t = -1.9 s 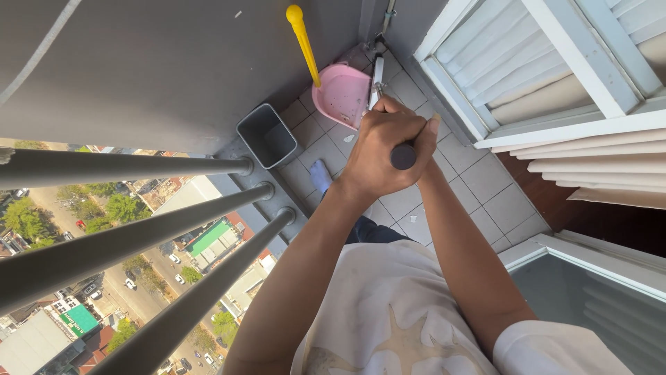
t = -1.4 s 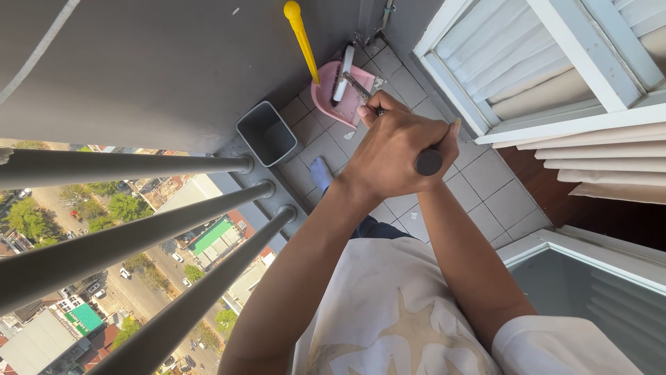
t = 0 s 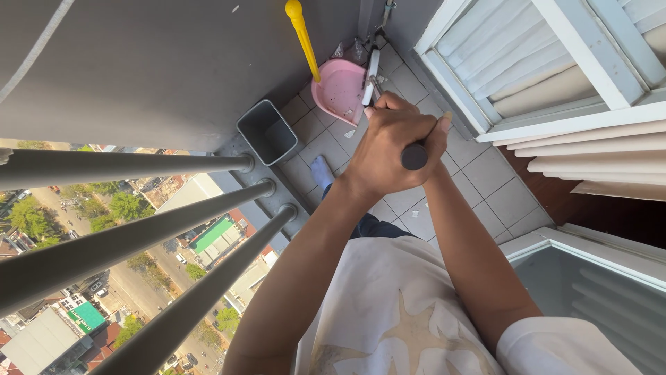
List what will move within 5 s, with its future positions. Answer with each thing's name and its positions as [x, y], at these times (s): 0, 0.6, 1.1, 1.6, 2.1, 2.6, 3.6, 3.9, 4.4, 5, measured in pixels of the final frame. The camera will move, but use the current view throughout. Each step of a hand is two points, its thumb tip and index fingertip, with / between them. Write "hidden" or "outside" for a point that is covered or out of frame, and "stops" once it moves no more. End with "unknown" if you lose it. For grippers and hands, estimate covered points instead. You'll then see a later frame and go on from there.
broom with patterned handle and white head: [380, 93] [366, 101] [376, 84] [378, 46] [395, 6] [394, 28] [413, 20] [415, 22] [390, 8] [391, 22]
left hand: [446, 126]/[421, 152] [463, 127]/[437, 154] [481, 106]/[439, 142] [547, 53]/[473, 65] [612, 13]/[508, 30] [475, 4]/[428, 26] outside/[439, 12] outside/[441, 5] outside outside/[409, 14]
right hand: [368, 112]/[382, 123] [359, 116]/[369, 124] [369, 109]/[375, 115] [399, 88]/[403, 92] [386, 30]/[390, 35] [383, 40]/[390, 56] [391, 27]/[396, 41] [394, 24]/[398, 33] [371, 24]/[377, 23] [380, 38]/[385, 38]

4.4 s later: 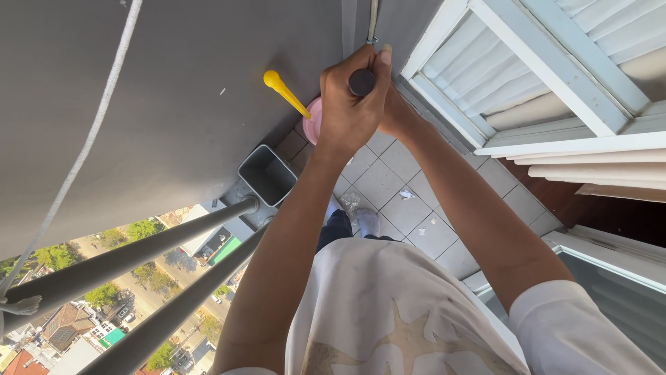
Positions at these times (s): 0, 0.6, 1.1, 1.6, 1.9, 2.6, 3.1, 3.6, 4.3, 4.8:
broom with patterned handle and white head: [362, 86] [365, 98] [365, 98] [351, 103] [366, 105] [358, 111] [375, 133] [386, 150] [417, 166] [392, 125]
left hand: [388, 54]/[373, 85] [395, 74]/[378, 104] [400, 77]/[387, 112] [396, 72]/[379, 119] [401, 74]/[383, 113] [384, 86]/[374, 122] [415, 111]/[391, 147] [423, 142]/[402, 166] [473, 160]/[435, 186] [431, 117]/[393, 133]
right hand: [349, 90]/[354, 88] [359, 102]/[363, 101] [374, 112]/[379, 117] [361, 109]/[371, 108] [361, 102]/[371, 105] [354, 117]/[358, 117] [363, 121]/[372, 122] [369, 143]/[375, 136] [395, 153]/[403, 151] [372, 134]/[382, 128]

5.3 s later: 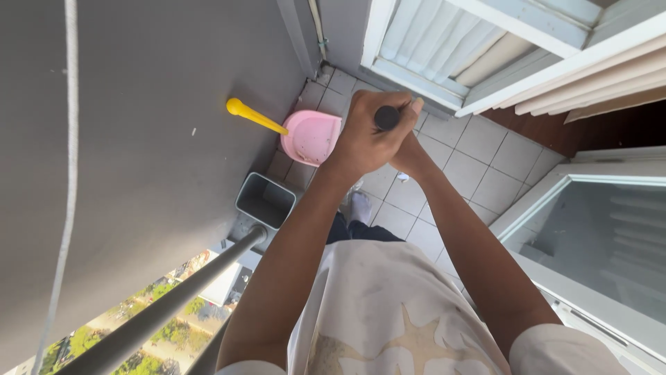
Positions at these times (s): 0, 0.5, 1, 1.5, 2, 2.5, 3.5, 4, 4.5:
broom with patterned handle and white head: [386, 120] [386, 126] [393, 130] [362, 128] [324, 111] [311, 100] [334, 113] [307, 104] [332, 71]
left hand: [420, 104]/[391, 124] [420, 112]/[390, 130] [428, 128]/[409, 138] [385, 128]/[361, 137] [374, 130]/[350, 134] [381, 108]/[360, 117] [357, 122]/[343, 129] [365, 111]/[347, 123] [345, 36]/[321, 42]
right hand: [365, 132]/[368, 117] [364, 138]/[369, 128] [371, 139]/[373, 131] [354, 131]/[353, 124] [322, 121]/[325, 119] [324, 113]/[335, 101] [338, 112]/[330, 112] [311, 112]/[318, 107] [314, 90]/[318, 88]

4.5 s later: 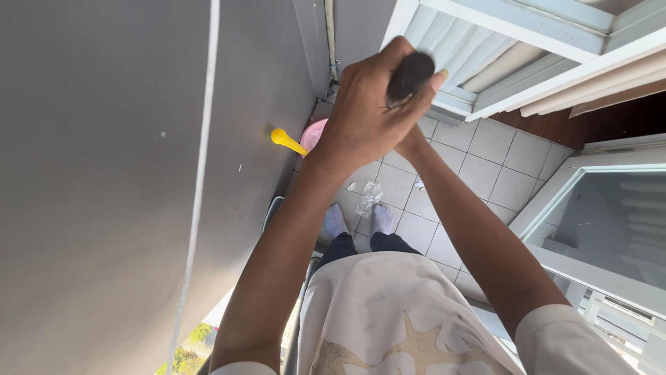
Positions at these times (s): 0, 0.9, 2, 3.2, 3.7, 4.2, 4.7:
broom with patterned handle and white head: [395, 102] [364, 62] [356, 39] [368, 23] [365, 20] [367, 43] [367, 43]
left hand: [441, 79]/[413, 84] [378, 6]/[360, 10] [345, 23]/[319, 4] [361, 24]/outside [343, 41]/[324, 5] [308, 106]/[282, 86] [299, 146]/[282, 127]
right hand: [362, 117]/[364, 115] [346, 58]/[362, 27] [342, 28]/outside outside [356, 17]/outside [310, 101]/[292, 85] [314, 143]/[292, 131]

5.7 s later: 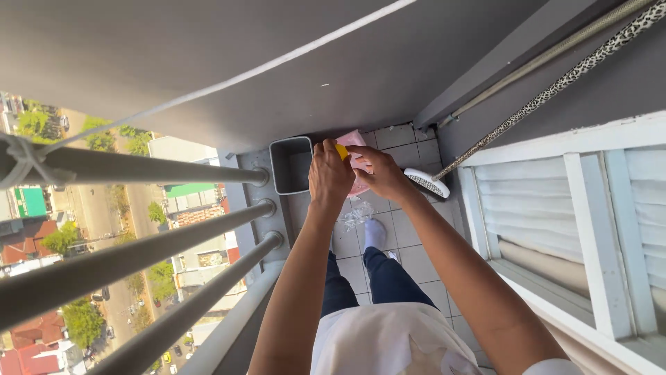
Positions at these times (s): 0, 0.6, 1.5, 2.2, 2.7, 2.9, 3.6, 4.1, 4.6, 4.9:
pink dustpan with yellow handle: [352, 161] [354, 201] [297, 206] [281, 183] [288, 168] [292, 170] [277, 181] [282, 176] [275, 184] [273, 187]
left hand: [348, 158]/[333, 145] [347, 167]/[317, 176] [262, 176]/[239, 164] [250, 164]/[244, 162] [222, 157]/[229, 160] [230, 158]/[235, 161] [235, 162]/[230, 163] [233, 163]/[236, 164] [232, 160]/[232, 160] [228, 155]/[227, 158]
right hand: [354, 171]/[347, 148] [336, 189]/[335, 169] [294, 194]/[290, 174] [259, 177]/[247, 156] [274, 169]/[267, 149] [278, 173]/[267, 149] [280, 179]/[268, 159] [278, 177]/[268, 157] [271, 178]/[259, 156] [270, 175]/[257, 154]

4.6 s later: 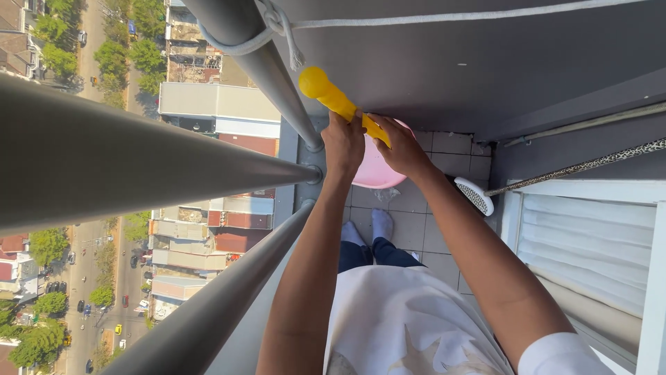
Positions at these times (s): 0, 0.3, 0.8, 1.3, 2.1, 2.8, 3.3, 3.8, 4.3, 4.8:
pink dustpan with yellow handle: [376, 148] [375, 150] [373, 158] [380, 152] [448, 195] [472, 161] [458, 138] [446, 135] stops
left hand: [358, 109]/[352, 110] [359, 102]/[350, 106] [369, 120]/[362, 117] [422, 136]/[404, 129] [486, 187]/[481, 157] [490, 143]/[489, 130] [484, 144]/[473, 114] [473, 145]/[462, 120] [489, 149]/[482, 124] [500, 136]/[494, 106]
right hand: [375, 140]/[373, 114] [378, 137]/[373, 112] [374, 142]/[369, 119] [404, 148]/[406, 132] [474, 185]/[477, 162] [490, 152]/[500, 123] [488, 131]/[487, 110] [470, 139]/[464, 115] [485, 149]/[483, 120] [503, 137]/[505, 110]

